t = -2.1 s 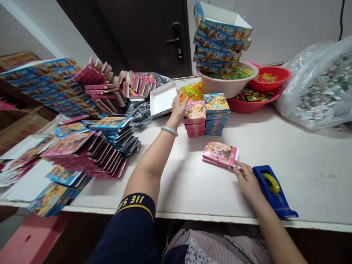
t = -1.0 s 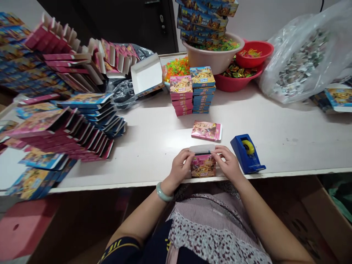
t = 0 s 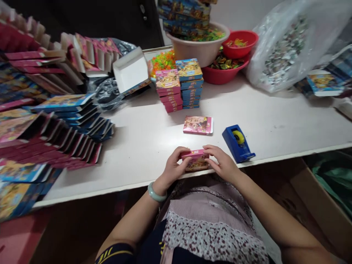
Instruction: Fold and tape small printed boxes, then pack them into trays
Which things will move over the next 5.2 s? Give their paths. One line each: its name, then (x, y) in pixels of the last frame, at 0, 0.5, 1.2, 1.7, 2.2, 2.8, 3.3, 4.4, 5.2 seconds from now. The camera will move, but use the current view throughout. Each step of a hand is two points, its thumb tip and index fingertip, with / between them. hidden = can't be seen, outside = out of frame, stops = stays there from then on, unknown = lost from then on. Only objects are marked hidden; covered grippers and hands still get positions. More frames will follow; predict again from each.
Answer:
pink printed box: (196, 160) (206, 153) (206, 154) (206, 153) (147, 80) (154, 108) stops
pink printed box: (198, 125) (198, 125) (198, 125) (198, 125) (198, 125) (193, 126) (190, 128) (193, 161) (194, 165)
left hand: (191, 158)/(191, 152) (195, 152)/(199, 148) (197, 154)/(200, 149) (200, 158)/(210, 149) (129, 66)/(128, 65) (147, 101)/(143, 94) (154, 118)/(152, 110) (184, 158)/(187, 151) (189, 164)/(191, 159)
right hand: (208, 159)/(203, 152) (249, 148)/(247, 148) (250, 160)/(247, 164) (206, 150)/(208, 137) (207, 140)/(211, 130) (207, 135)/(207, 131) (202, 135)/(199, 134) (202, 153)/(202, 149) (207, 164)/(203, 158)

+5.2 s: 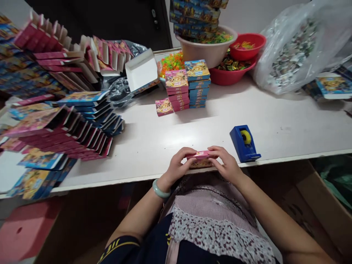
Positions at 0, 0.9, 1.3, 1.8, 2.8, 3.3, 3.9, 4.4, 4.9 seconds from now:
pink printed box: (201, 159) (207, 153) (207, 152) (212, 155) (171, 75) stops
blue printed box: (83, 98) (83, 98) (83, 98) (83, 98) (83, 98) (95, 97) (115, 96) (186, 157) (184, 158)
left hand: (196, 159)/(198, 153) (199, 154)/(204, 149) (199, 154)/(204, 149) (204, 157)/(213, 146) (165, 63)/(165, 63) (111, 101)/(99, 90) (103, 106)/(110, 105) (177, 155)/(176, 148) (181, 157)/(180, 153)
right hand: (213, 159)/(209, 153) (257, 156)/(256, 157) (257, 162)/(257, 165) (212, 150)/(210, 142) (205, 155)/(202, 154) unknown

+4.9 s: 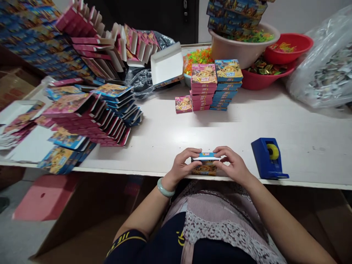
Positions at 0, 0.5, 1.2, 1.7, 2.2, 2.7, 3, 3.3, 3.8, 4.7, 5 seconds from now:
blue printed box: (205, 164) (205, 163) (222, 156) (228, 155) (231, 157) (218, 156) (205, 134) (216, 122) (217, 121) (220, 117) (220, 117)
pink printed box: hidden hidden hidden hidden hidden (67, 103) (67, 103) (67, 103) (67, 111) (167, 140) (207, 160)
left hand: (200, 161)/(200, 157) (200, 156)/(199, 158) (210, 156)/(212, 152) (215, 155)/(219, 152) (218, 159)/(222, 155) (212, 147)/(215, 143) (201, 123)/(202, 122) (187, 123)/(186, 119) (82, 123)/(54, 108) (142, 147)/(130, 133) (196, 158)/(197, 149)
right hand: (214, 160)/(214, 158) (214, 157)/(214, 158) (270, 171)/(267, 163) (288, 170)/(281, 171) (257, 175)/(252, 176) (221, 150)/(224, 139) (212, 138)/(214, 129) (222, 123)/(224, 119) unknown

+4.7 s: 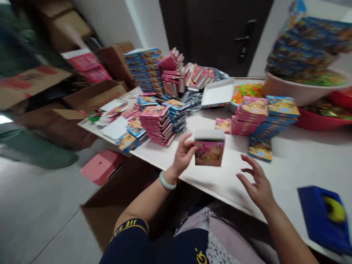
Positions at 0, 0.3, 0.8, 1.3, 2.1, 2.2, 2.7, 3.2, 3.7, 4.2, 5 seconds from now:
pink printed box: (210, 150) (242, 183) (245, 187) (246, 190) (260, 185) (259, 185) (264, 188) (259, 188) (238, 142) (240, 146) (240, 146)
left hand: (194, 148)/(189, 135) (233, 176)/(236, 167) (242, 183)/(245, 178) (239, 187)/(248, 185) (255, 181)/(264, 179) (255, 181)/(264, 179) (260, 187)/(269, 185) (260, 182)/(271, 181) (234, 133)/(234, 129) (231, 147)/(232, 136) (157, 128)/(154, 117)
right hand: (240, 174)/(244, 159) (260, 184)/(259, 174) (260, 188)/(260, 187) (261, 196)/(258, 190) outside/(351, 234) outside (332, 236)/(325, 238) (268, 182)/(271, 171) (252, 180)/(248, 175) (251, 188)/(249, 185) (243, 194)/(242, 185)

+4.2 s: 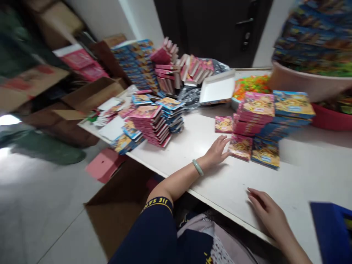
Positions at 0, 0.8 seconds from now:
left hand: (229, 151)/(230, 140) (143, 134)/(140, 122)
right hand: (250, 198)/(248, 192) (241, 205)/(239, 194)

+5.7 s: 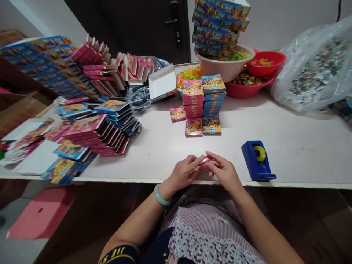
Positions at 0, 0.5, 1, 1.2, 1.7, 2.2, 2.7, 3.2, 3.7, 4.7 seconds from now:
pink printed box: (204, 165) (199, 161) (192, 128) (192, 128) stops
blue printed box: (112, 106) (112, 106) (112, 106) (112, 106) (112, 106) (114, 104) (199, 165) (200, 167) (199, 170) (214, 159)
left hand: (198, 169)/(205, 157) (193, 159)/(196, 152) (185, 118)/(180, 115) (183, 128)/(178, 122) (170, 123)/(164, 115) (106, 107)/(111, 106) (188, 163)/(187, 155) (193, 166)/(195, 160) (193, 168)/(195, 166) (204, 160)/(206, 155)
right hand: (204, 161)/(202, 151) (198, 153)/(201, 141) (201, 150)/(200, 144) (199, 146)/(199, 138) (199, 149)/(200, 141) (189, 163)/(185, 158) (209, 165)/(209, 154) (211, 163)/(209, 159) (211, 166)/(209, 166) (269, 169)/(265, 169)

